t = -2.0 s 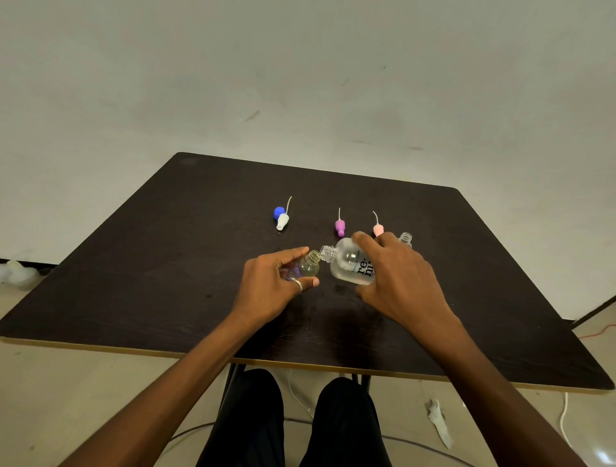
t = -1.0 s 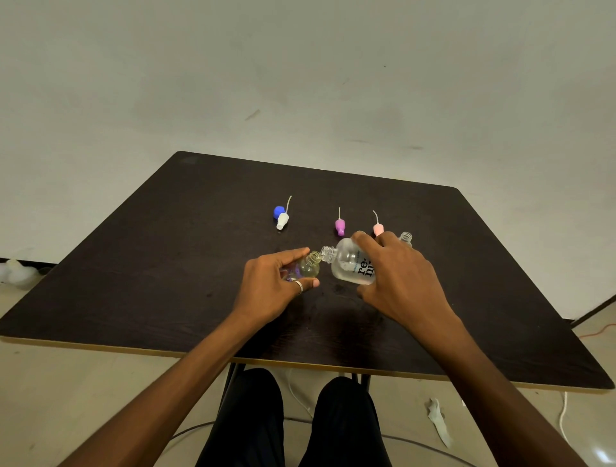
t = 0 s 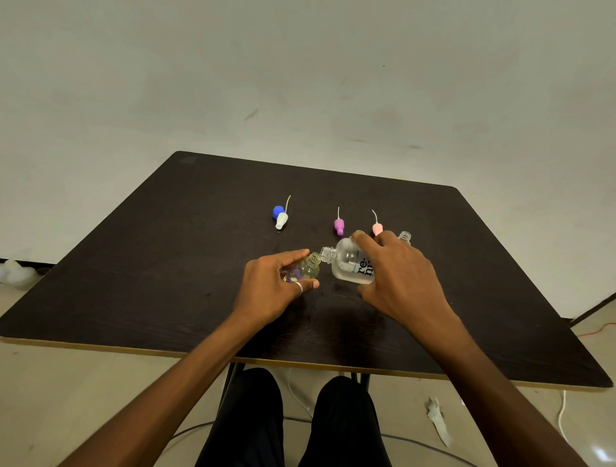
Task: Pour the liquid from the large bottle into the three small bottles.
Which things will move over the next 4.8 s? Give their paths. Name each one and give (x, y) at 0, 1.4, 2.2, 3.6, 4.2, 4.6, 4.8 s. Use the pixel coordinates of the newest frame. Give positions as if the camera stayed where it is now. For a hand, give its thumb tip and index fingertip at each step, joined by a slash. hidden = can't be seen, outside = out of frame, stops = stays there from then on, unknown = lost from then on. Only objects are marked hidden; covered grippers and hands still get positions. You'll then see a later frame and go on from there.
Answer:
right hand: (363, 282)/(356, 237) (362, 282)/(355, 236) (362, 283)/(355, 239) (361, 282)/(356, 237) (359, 281)/(355, 235) (345, 282)/(354, 238) (346, 269)/(363, 232)

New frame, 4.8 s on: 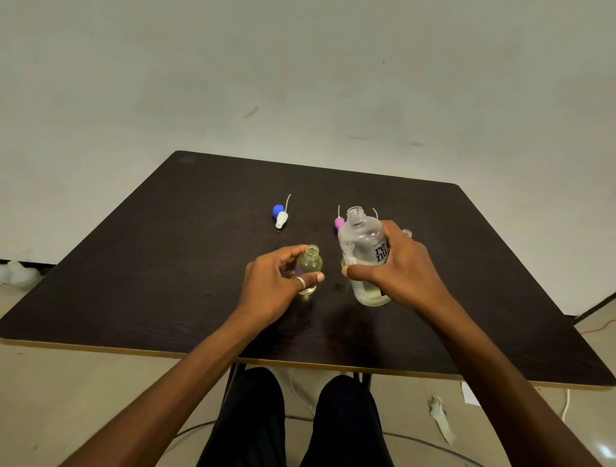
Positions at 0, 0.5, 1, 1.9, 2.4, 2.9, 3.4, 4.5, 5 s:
large clear renu bottle: (365, 256) (384, 244) (393, 240) (403, 236) (381, 245) (369, 246) (364, 251) stops
small yellowish bottle with purple label: (308, 269) (299, 245) (299, 241) stops
small yellow bottle: hidden (356, 250) (356, 250) (354, 248) (310, 256) (309, 260) (311, 258) (311, 263) (312, 263)
left hand: (321, 277)/(311, 244) (312, 253)/(299, 227) (312, 250)/(290, 218) (361, 261)/(348, 243) (321, 275)/(312, 243) (320, 280)/(313, 244) (321, 279)/(313, 243) (321, 285)/(315, 242) (321, 286)/(317, 241)
right hand: (346, 268)/(363, 231) (364, 249)/(388, 218) (372, 246)/(398, 214) (382, 241)/(407, 207) (362, 260)/(381, 216) (357, 270)/(365, 223) (358, 274)/(361, 223) (363, 273)/(363, 220) (368, 272)/(364, 221)

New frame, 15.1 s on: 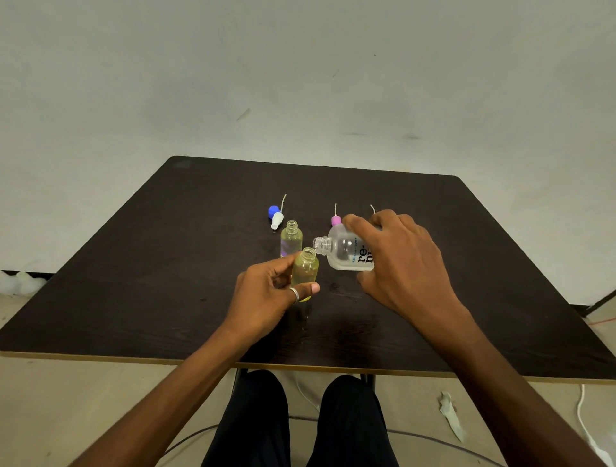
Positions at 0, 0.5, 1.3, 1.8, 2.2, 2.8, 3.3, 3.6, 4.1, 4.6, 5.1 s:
large clear renu bottle: (353, 248) (404, 228) (437, 224) (448, 219) (448, 215) (376, 242) (354, 248) (346, 253) (349, 252) (351, 249) (353, 247)
small yellow bottle: (305, 272) (318, 261) (332, 253) stops
small clear bottle: hidden hidden (403, 248) (399, 243) (402, 256) (305, 264) (296, 265) (295, 264) (299, 263) (299, 265) (299, 268)
left hand: (317, 287)/(310, 253) (330, 276)/(321, 248) (366, 272)/(330, 241) (406, 255)/(389, 235) (413, 271)/(397, 250) (324, 281)/(311, 251) (315, 285)/(304, 242) (317, 285)/(306, 240) (318, 284)/(309, 242) (319, 287)/(305, 236) (317, 287)/(299, 234)
right hand: (363, 270)/(351, 217) (383, 242)/(401, 198) (416, 229)/(439, 195) (425, 225)/(447, 187) (424, 223)/(443, 184) (360, 267)/(367, 211) (347, 278)/(349, 222) (342, 284)/(340, 226) (347, 280)/(343, 224) (350, 272)/(347, 214) (357, 268)/(348, 209)

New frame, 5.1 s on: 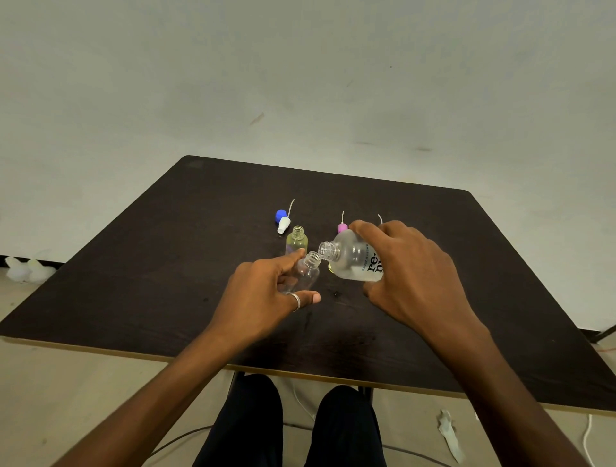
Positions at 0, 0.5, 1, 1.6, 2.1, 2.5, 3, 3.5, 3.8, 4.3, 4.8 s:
right hand: (360, 278)/(355, 219) (366, 279)/(357, 220) (369, 281)/(356, 222) (367, 282)/(354, 224) (370, 282)/(355, 224) stops

